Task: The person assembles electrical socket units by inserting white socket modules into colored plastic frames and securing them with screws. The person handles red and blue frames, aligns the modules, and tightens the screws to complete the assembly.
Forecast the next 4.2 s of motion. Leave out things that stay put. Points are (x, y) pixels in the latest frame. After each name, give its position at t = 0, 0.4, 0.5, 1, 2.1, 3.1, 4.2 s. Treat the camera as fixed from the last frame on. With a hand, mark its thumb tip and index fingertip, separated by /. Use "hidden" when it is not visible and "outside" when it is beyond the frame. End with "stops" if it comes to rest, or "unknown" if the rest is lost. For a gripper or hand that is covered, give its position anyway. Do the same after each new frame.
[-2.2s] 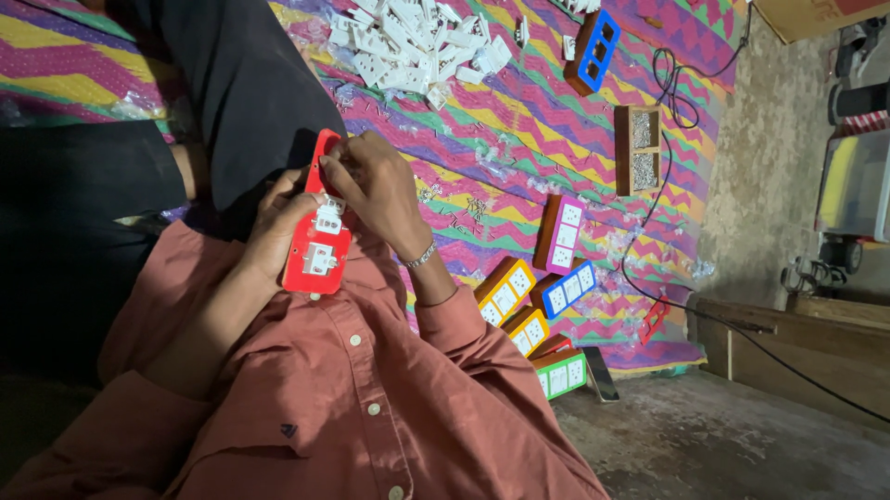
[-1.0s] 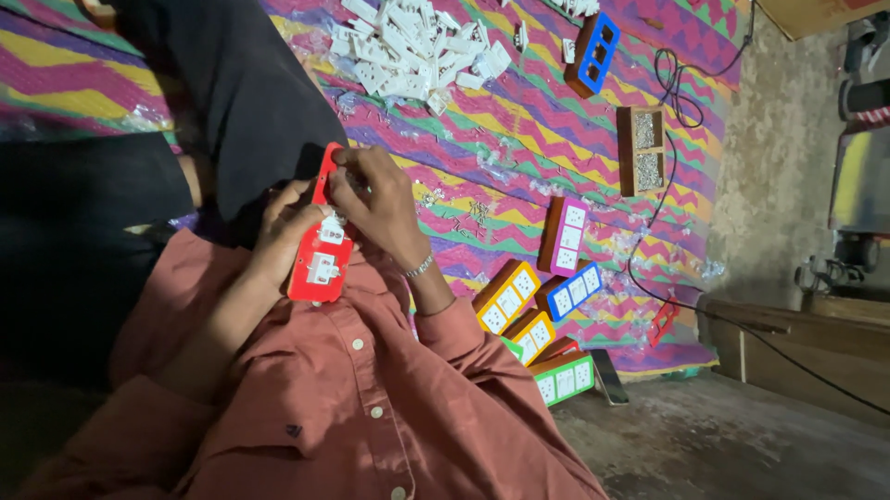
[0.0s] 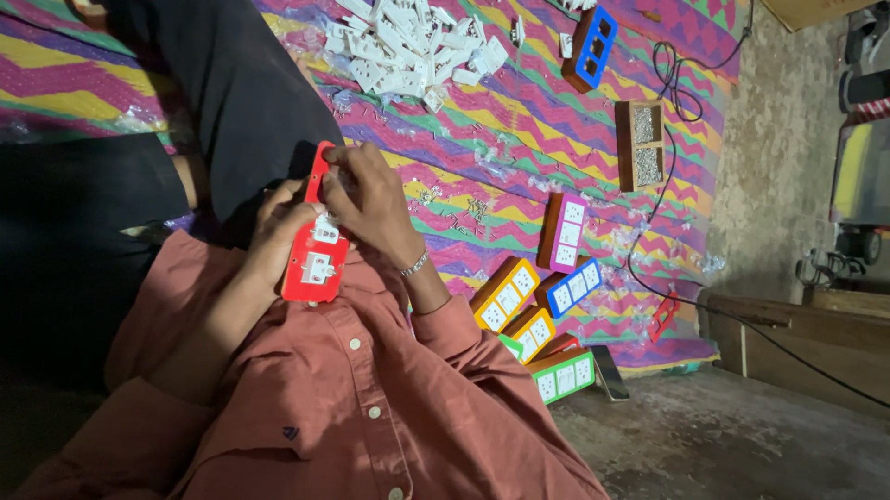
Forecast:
red faceplate with white sockets: (318, 229) (320, 230) (319, 229) (318, 229) (316, 228) (346, 195) (348, 199)
left hand: (319, 207)/(325, 188) (317, 207)/(324, 191) (317, 205)/(324, 188) (314, 204)/(322, 188) (307, 206)/(314, 188) (356, 236)/(365, 172) (307, 212)/(283, 188)
right hand: (327, 173)/(332, 155) (332, 165)/(338, 155) (328, 172)/(334, 158) (329, 175)/(333, 162) (321, 172)/(331, 162) (423, 205)/(401, 165) (377, 211)/(395, 183)

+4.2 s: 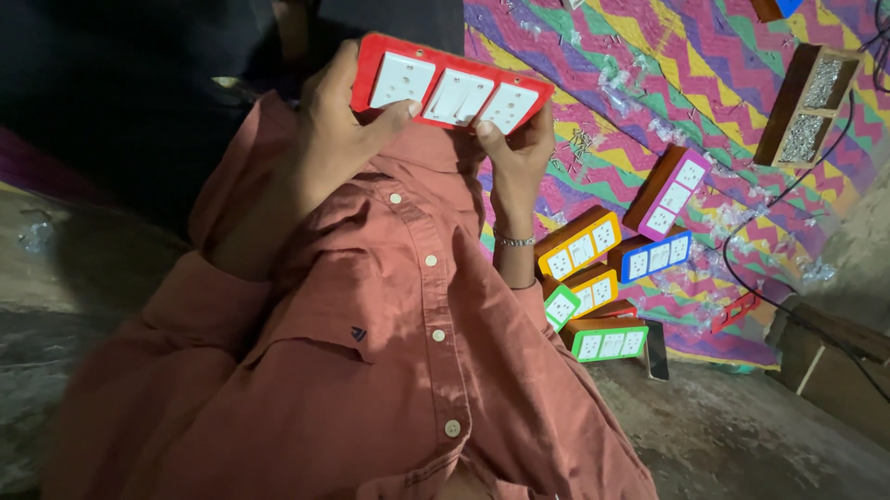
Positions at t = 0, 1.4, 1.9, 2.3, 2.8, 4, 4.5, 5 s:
red faceplate with white sockets: (456, 94) (459, 89) (448, 99) (460, 97) (466, 94) (386, 74) (395, 76) (402, 74)
left hand: (411, 100)/(391, 64) (417, 117)/(401, 43) (401, 122)/(390, 58) (404, 126)/(403, 60) (405, 127)/(384, 45) (372, 93)/(369, 45) (395, 118)/(386, 80) (400, 109)/(395, 99)
right hand: (482, 118)/(511, 87) (479, 131)/(550, 75) (484, 148)/(517, 99) (451, 144)/(502, 78) (493, 118)/(548, 67) (426, 121)/(461, 60) (404, 104)/(421, 57) (417, 85)/(419, 59)

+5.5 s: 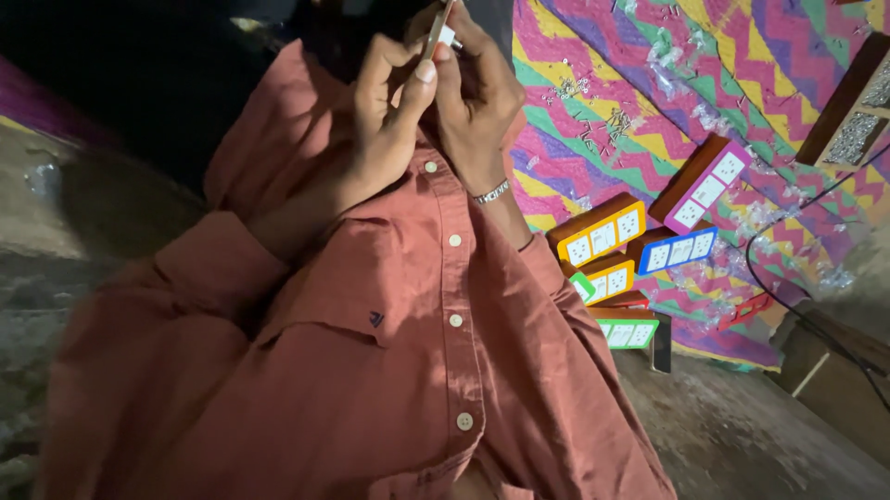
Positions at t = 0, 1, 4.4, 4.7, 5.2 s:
red faceplate with white sockets: (439, 25) (408, 5) (600, 84) (544, 56) (524, 23)
left hand: (430, 73)/(422, 73) (331, 8)/outside unknown
right hand: (448, 42)/(454, 18) (419, 47)/(436, 14) (595, 106)/(589, 80) (523, 90)/(560, 56) (512, 50)/(534, 16)

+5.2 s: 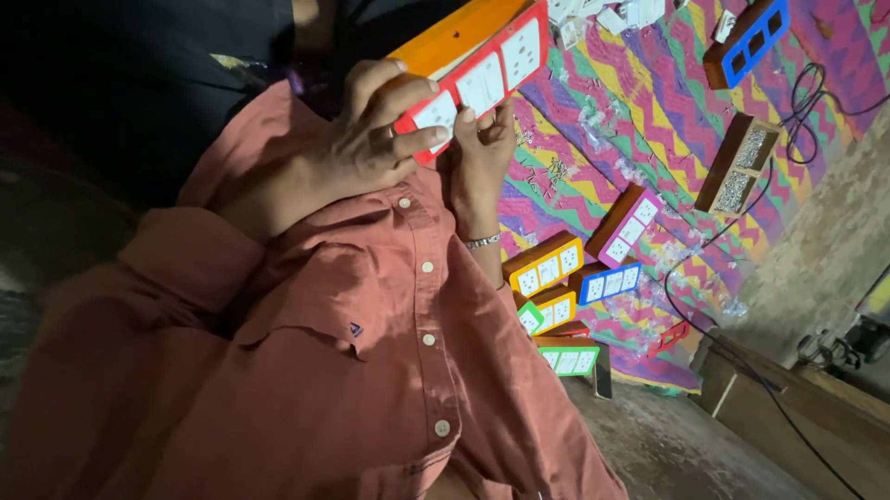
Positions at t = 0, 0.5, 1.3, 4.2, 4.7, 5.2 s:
red faceplate with white sockets: (478, 86) (467, 47) (432, 49) (494, 274) stops
orange wooden back box: (452, 44) (421, 7) outside (484, 260) stops
blue three-slot faceplate: (755, 42) (755, 42) (755, 42) hidden (739, 73) (759, 59)
orange wooden back box: (723, 51) (723, 51) (723, 51) hidden (704, 88) (739, 85)
left hand: (428, 143)/(444, 132) (417, 127)/(405, 64) (367, 112)/(330, 8) unknown
right hand: (467, 106)/(485, 81) (471, 59)/(514, 32) (448, 48)/(476, 9) unknown

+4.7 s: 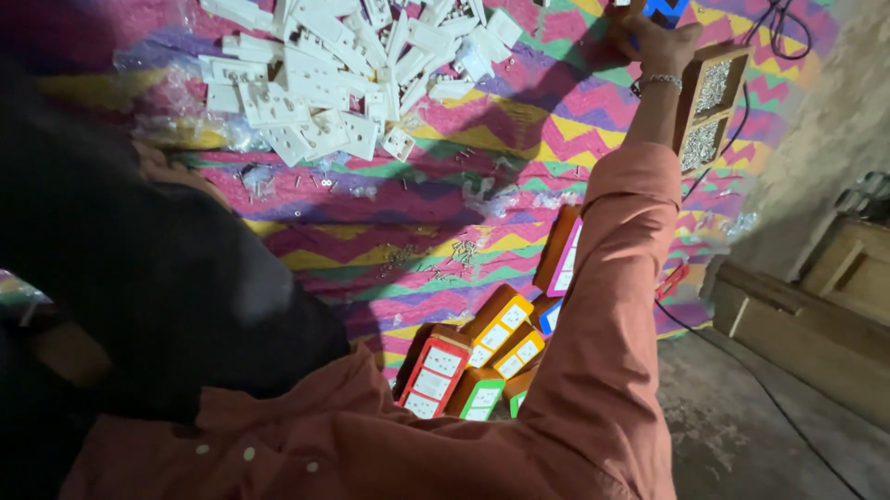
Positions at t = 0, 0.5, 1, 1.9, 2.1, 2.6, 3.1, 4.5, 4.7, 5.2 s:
blue three-slot faceplate: (665, 7) (663, 43) outside outside outside outside outside outside outside outside
orange wooden back box: (633, 17) (660, 56) (249, 387) outside outside outside outside stops
white socket module: hidden hidden hidden hidden hidden hidden (234, 255) (123, 340) (116, 341) (156, 355)
right hand: (620, 20)/(683, 10) (626, 66)/(749, 24) (358, 328)/(361, 492) outside unknown

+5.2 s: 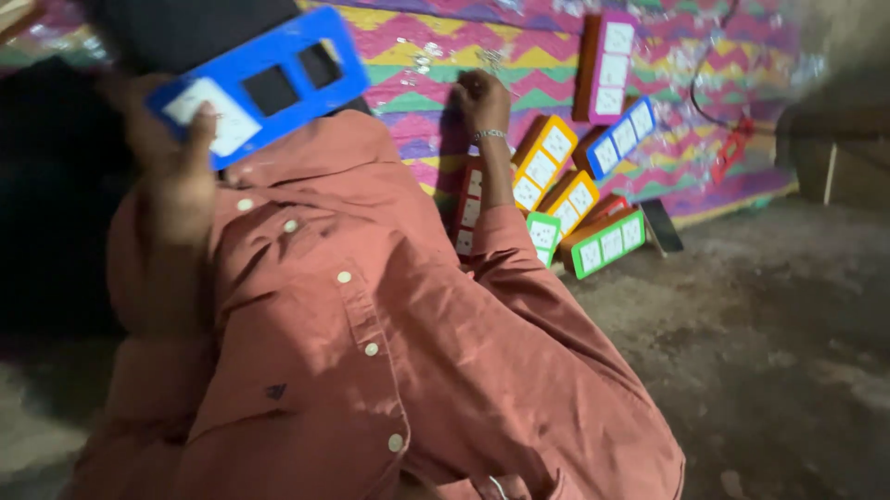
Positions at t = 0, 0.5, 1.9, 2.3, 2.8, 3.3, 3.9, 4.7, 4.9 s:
blue three-slot faceplate: (264, 89) (334, 100) (330, 102) (332, 105) (261, 111) (165, 172) (242, 196) (300, 216) (302, 216)
white socket module: (213, 117) (286, 119) (293, 122) (289, 126) (266, 113) (155, 123) (217, 140) (271, 159) (274, 159)
left hand: (209, 112)/(172, 84) (281, 122)/(263, 86) (292, 119)/(273, 81) (291, 122)/(273, 81) (270, 118)/(234, 89) (135, 113)/(163, 107) (155, 107)/(180, 98) (253, 168)/(259, 122) (253, 169)/(260, 123)
right hand: (452, 80)/(459, 70) (483, 56)/(487, 55) (302, 114)/(296, 102) (314, 124)/(303, 109) (287, 120)/(283, 101) (447, 53)/(450, 37) (404, 54)/(421, 71) (284, 155)/(289, 149) (288, 160)/(295, 150)

